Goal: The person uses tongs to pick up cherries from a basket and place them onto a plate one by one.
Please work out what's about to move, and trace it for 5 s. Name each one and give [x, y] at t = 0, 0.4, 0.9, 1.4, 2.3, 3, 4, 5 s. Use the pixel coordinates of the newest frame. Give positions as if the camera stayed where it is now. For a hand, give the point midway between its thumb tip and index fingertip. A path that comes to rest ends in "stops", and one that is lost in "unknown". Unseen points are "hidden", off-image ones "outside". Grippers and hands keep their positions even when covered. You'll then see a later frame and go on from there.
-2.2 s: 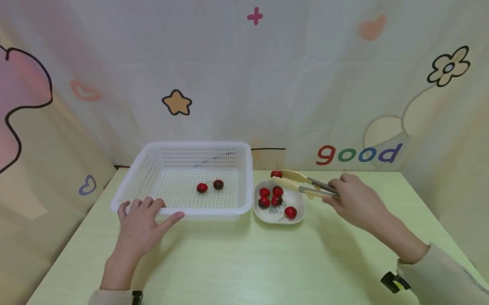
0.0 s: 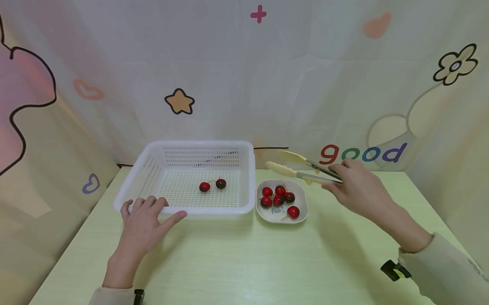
yellow-tipped metal tongs: [305, 169] [291, 164] [270, 160] [251, 163] [236, 172] [230, 180] [229, 178] [246, 173]
dark red cherry: [221, 184] [221, 184] [221, 184] [221, 184] [221, 184] [221, 184] [216, 180] [222, 170]
right hand: [322, 179] [309, 173] [291, 168] [273, 170] [255, 176] [247, 177] [249, 179] [269, 179]

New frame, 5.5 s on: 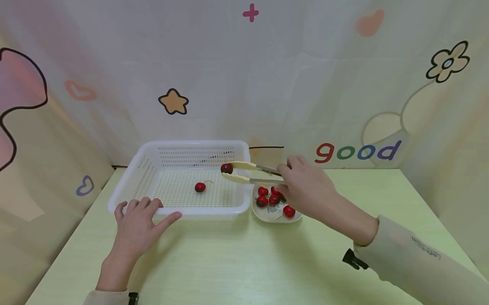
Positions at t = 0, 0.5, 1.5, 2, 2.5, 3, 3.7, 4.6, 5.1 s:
yellow-tipped metal tongs: [254, 174] [278, 178] [300, 209] [299, 213] [298, 211] [292, 209] [295, 186] [262, 168] [239, 172]
dark red cherry: [227, 169] [247, 169] [271, 200] [272, 205] stops
right hand: [280, 182] [301, 188] [320, 213] [319, 218] [319, 216] [312, 214] [315, 194] [282, 178] [261, 180]

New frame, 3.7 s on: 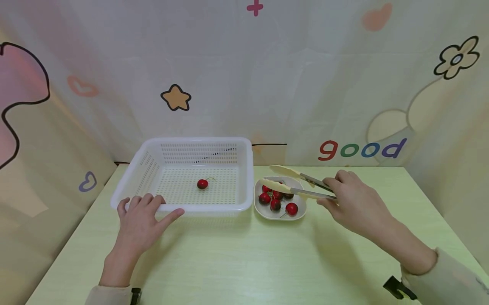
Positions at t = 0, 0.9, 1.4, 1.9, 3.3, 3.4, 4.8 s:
yellow-tipped metal tongs: [298, 184] [265, 166] [242, 170] [226, 176] [222, 184] [222, 184] [254, 169]
red cherry: [202, 184] [202, 184] [202, 184] [202, 184] [203, 183] [203, 183] [228, 164]
right hand: [319, 192] [285, 176] [264, 178] [248, 181] [241, 187] [241, 187] [277, 178]

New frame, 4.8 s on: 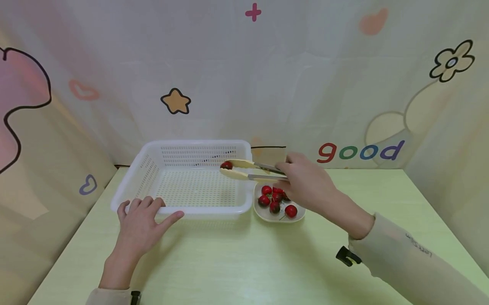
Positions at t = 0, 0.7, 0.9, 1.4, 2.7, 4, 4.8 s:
yellow-tipped metal tongs: [253, 171] [277, 178] [284, 179] [301, 191] [308, 198] [322, 189] [325, 193]
red cherry: [227, 166] [251, 172] [260, 173] [277, 184] [282, 208] stops
right hand: [276, 180] [299, 186] [305, 188] [320, 197] [326, 206] [337, 200] [336, 206]

